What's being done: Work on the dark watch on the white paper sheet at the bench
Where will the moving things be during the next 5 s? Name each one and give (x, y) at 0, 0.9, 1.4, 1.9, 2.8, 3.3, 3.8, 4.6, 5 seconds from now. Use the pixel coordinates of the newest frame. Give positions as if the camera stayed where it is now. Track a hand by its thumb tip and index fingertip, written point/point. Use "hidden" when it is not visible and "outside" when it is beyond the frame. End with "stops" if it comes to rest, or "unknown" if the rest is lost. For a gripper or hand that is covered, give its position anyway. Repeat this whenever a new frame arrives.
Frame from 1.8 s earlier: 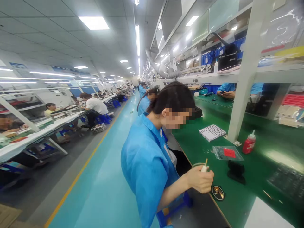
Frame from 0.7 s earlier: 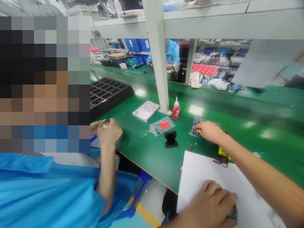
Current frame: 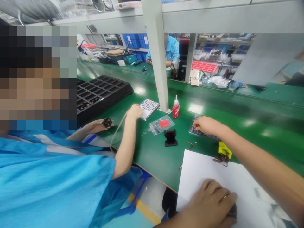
left hand: (239, 226)/(234, 198) (237, 224)/(235, 203) stops
right hand: (193, 130)/(196, 129) (195, 131)/(195, 128) (198, 129)/(196, 128) (200, 129)/(195, 129) (199, 134)/(197, 135) (198, 134)/(196, 135) (201, 135)/(197, 134) (194, 133)/(199, 134) (197, 130)/(202, 130)

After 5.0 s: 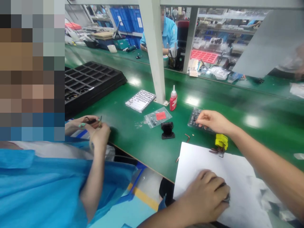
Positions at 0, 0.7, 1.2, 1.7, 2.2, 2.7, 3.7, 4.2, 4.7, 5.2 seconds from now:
dark round watch: (226, 196) (226, 196) (226, 196) (226, 196) (226, 196) (226, 196) (226, 196) (226, 196) (226, 196) (243, 206)
left hand: (231, 208)/(227, 192) (228, 215)/(231, 186) (227, 210)/(229, 183) (222, 205)/(228, 186) (216, 193)/(225, 181) (217, 195)/(224, 181) (218, 193)/(228, 184) (218, 193)/(227, 184) (219, 202)/(226, 175) outside/(255, 195)
right hand: (194, 123)/(200, 123) (273, 182)/(257, 177) (288, 194)/(266, 187) outside/(294, 204) outside outside outside outside outside (267, 226)/(248, 203)

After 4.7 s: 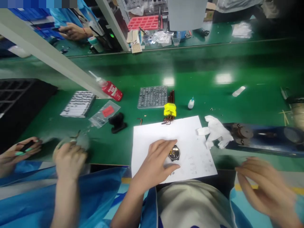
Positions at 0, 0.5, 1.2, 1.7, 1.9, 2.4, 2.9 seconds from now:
dark round watch: (174, 153) (183, 161) (191, 162) (201, 179) (201, 183) (212, 182) (224, 134)
left hand: (175, 165)/(174, 142) (189, 177)/(181, 151) (199, 175)/(192, 155) (202, 205)/(211, 171) (206, 213)/(213, 176) (231, 222)/(227, 175) (238, 141)/(248, 126)
right hand: (244, 175)/(241, 179) (197, 167)/(188, 157) (199, 168)/(185, 165) (217, 177)/(201, 185) (213, 178)/(207, 190) (232, 171)/(210, 183) (254, 168)/(245, 163)

